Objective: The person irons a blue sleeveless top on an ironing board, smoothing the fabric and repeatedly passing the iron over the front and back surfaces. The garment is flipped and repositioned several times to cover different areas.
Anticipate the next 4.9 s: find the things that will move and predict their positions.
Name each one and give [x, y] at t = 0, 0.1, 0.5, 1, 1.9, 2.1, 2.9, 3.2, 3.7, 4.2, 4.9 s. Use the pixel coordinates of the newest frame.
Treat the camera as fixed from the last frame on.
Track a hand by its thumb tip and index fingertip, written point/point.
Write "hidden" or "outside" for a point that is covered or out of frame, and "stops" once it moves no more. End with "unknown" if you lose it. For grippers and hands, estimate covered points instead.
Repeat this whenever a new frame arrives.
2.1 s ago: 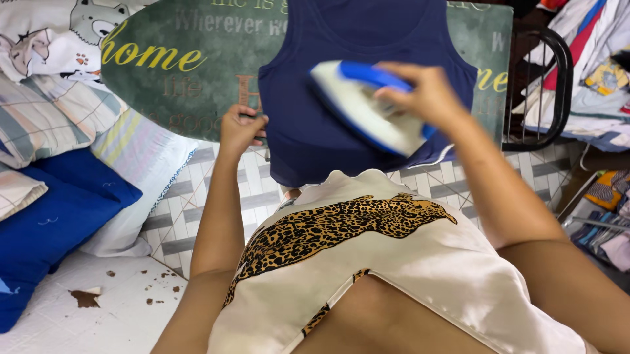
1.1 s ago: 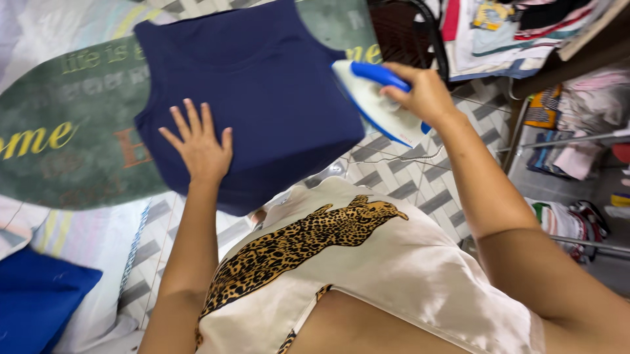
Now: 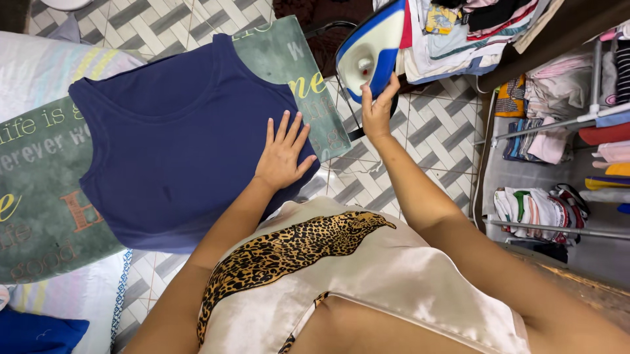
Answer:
blue and white iron: [370, 53] [370, 47] [360, 84] [325, 97] [325, 97] [325, 97] [325, 97] [325, 97] [325, 97] [325, 97] [346, 69]
navy blue sleeveless top: [195, 149] [195, 149] [195, 149] [191, 152] [198, 145] [198, 139] [196, 143] [176, 132] stops
left hand: [314, 157]/[307, 124] [314, 156]/[307, 123] [316, 155]/[309, 122] [167, 151]/[129, 139] [80, 89]/[74, 91] [66, 84]/[26, 79] [59, 94]/[49, 97] [138, 117]/[117, 95] [93, 183]/[78, 182] [80, 199]/[71, 211] [235, 141]/[212, 112]
right hand: [368, 82]/[393, 64] [376, 70]/[396, 49] [356, 59]/[367, 45] [283, 97]/[297, 75] [271, 22]/[274, 12] [275, 19]/[285, 1] [288, 30]/[297, 26] [261, 79]/[267, 50] [292, 109]/[305, 96] [295, 115]/[306, 111] [353, 38]/[363, 22]

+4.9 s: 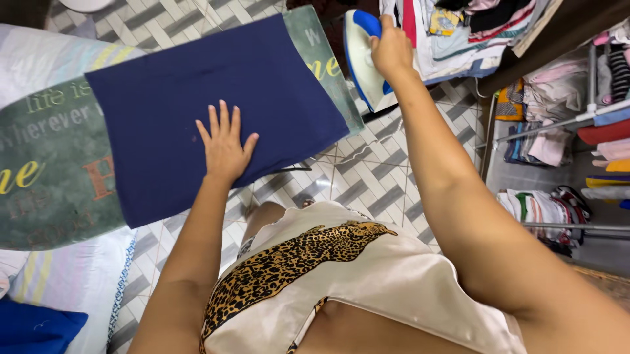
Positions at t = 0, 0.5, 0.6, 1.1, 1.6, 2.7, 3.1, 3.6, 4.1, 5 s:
blue and white iron: [371, 61] [291, 74] [284, 64] [300, 84] [310, 119] [261, 97] [273, 123] [274, 106] [334, 119] [354, 113]
left hand: [257, 134]/[234, 106] [262, 147]/[242, 115] [262, 145]/[242, 114] [262, 145]/[242, 115] [260, 146]/[240, 116] [262, 156]/[240, 121] [263, 156]/[241, 121] [264, 158]/[241, 122] [316, 142]/[295, 103] [314, 143]/[296, 108]
right hand: [373, 36]/[383, 20] [291, 48]/[291, 21] [286, 45]/[285, 19] [313, 73]/[313, 46] [331, 120]/[327, 91] [276, 77]/[270, 56] [304, 114]/[297, 95] [295, 94]/[290, 75] [349, 122]/[355, 97] [367, 114]/[368, 89]

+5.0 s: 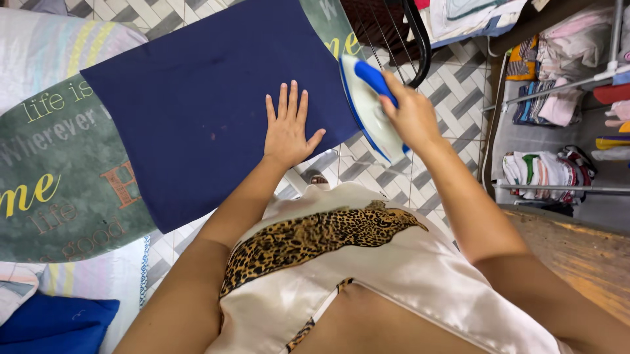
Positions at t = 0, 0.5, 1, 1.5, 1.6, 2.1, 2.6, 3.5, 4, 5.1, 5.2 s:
blue and white iron: [373, 107] [438, 102] [353, 114] [305, 84] [310, 113] [304, 91] [260, 73] [252, 124] [247, 36] [192, 51] [192, 63]
left hand: [323, 131]/[302, 92] [365, 139]/[359, 96] [298, 118]/[272, 80] [285, 142]/[259, 97] [283, 145]/[258, 100] [285, 145]/[260, 101] [226, 154]/[191, 121] [225, 157]/[188, 124] [133, 163]/[111, 163] [135, 171]/[138, 173] [131, 173]/[136, 175]
right hand: [382, 101]/[384, 72] [450, 94]/[467, 70] [359, 106]/[366, 74] [304, 67]/[301, 33] [316, 107]/[312, 72] [301, 73]/[298, 37] [251, 43]/[250, 14] [253, 115]/[244, 88] outside [153, 18]/[159, 7] [153, 39]/[155, 26]

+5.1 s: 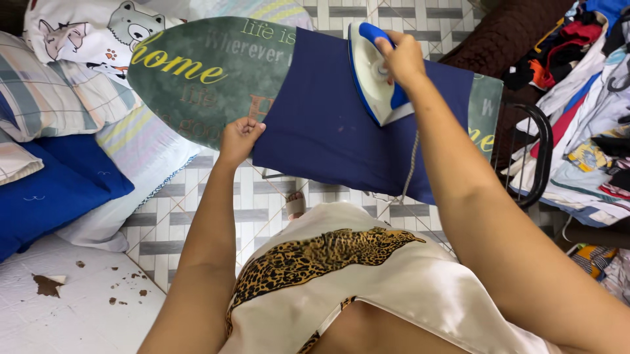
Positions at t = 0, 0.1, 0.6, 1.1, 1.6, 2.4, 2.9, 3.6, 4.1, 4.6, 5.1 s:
blue and white iron: [378, 75] [374, 82] [353, 94] [368, 84] [354, 80] [333, 103] [329, 118] [317, 136] [312, 131] [386, 93] [377, 168]
navy blue sleeveless top: [362, 116] [361, 117] [363, 114] [377, 121] [382, 128] [363, 122] [357, 120] [356, 120] [357, 120] stops
left hand: [264, 126]/[262, 129] [260, 126]/[260, 129] [267, 113]/[259, 123] [303, 59]/[297, 70] [304, 61]/[301, 67] [271, 134]/[262, 137] [257, 144]/[252, 150] [254, 143]/[249, 147] [256, 145]/[250, 148] [258, 122]/[241, 132] [263, 109]/[254, 112]
right hand: [376, 40]/[379, 35] [367, 52]/[369, 45] [349, 76]/[344, 64] [368, 56]/[371, 48] [344, 59]/[344, 49] [327, 87]/[322, 74] [321, 102]/[321, 87] [304, 122]/[300, 109] [302, 113]/[305, 99] [394, 62]/[390, 68] [380, 167]/[374, 148]

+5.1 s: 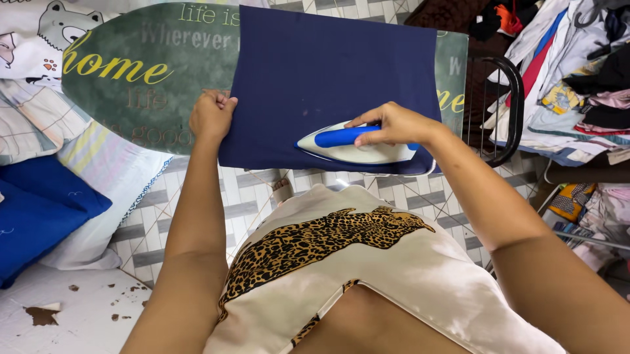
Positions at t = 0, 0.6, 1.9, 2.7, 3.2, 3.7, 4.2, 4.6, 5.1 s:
blue and white iron: [358, 144] [416, 100] [464, 88] [508, 65] [479, 59] [516, 70] [510, 89] [493, 106] [493, 106]
navy blue sleeveless top: [333, 92] [333, 79] [333, 79] [333, 79] [333, 79] [333, 79] [333, 79] [333, 79] [310, 98]
left hand: [235, 101]/[225, 105] [323, 109]/[306, 76] [349, 117]/[334, 80] [390, 115]/[381, 73] [387, 126]/[379, 84] [385, 124]/[375, 82] [414, 131]/[412, 87] [367, 119]/[361, 76] [227, 65]/[196, 52]
right hand: [361, 142]/[352, 123] [421, 86]/[415, 76] [440, 83]/[453, 67] [455, 77]/[472, 48] [433, 65]/[443, 39] [482, 68]/[496, 50] [484, 79]/[496, 73] [415, 70]/[423, 55] [398, 72]/[412, 67]

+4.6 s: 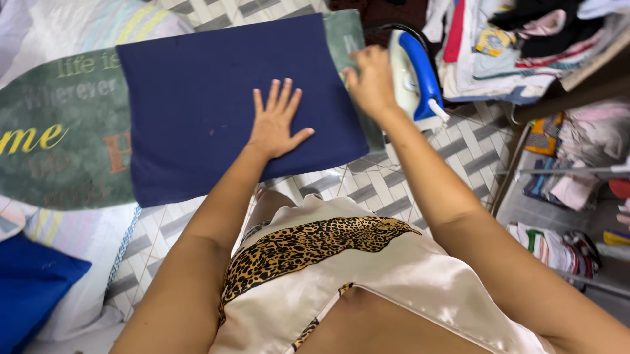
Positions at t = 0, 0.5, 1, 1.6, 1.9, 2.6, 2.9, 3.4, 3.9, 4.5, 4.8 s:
blue and white iron: [416, 81] [416, 81] [416, 81] [416, 81] [416, 81] [416, 81] [416, 81] [441, 95] [369, 91] [362, 92] [394, 123]
navy blue sleeveless top: [240, 106] [246, 126] [262, 113] [257, 109] [253, 102] stops
left hand: [312, 132]/[296, 90] [162, 111]/[129, 107] [152, 65]/[133, 58] [148, 82]/[128, 75] [131, 100]/[129, 106] [154, 142]/[132, 129] [287, 132]/[274, 99] [356, 152]/[360, 117] [316, 136]/[311, 104] stops
right hand: [348, 71]/[351, 55] [338, 72]/[351, 64] [352, 43]/[358, 31] [333, 79]/[338, 55] [365, 96]/[375, 77] [370, 126]/[372, 119] [421, 94]/[433, 76] [439, 74]/[459, 61] [366, 69]/[375, 41] [363, 72]/[373, 43] [402, 105]/[419, 79]

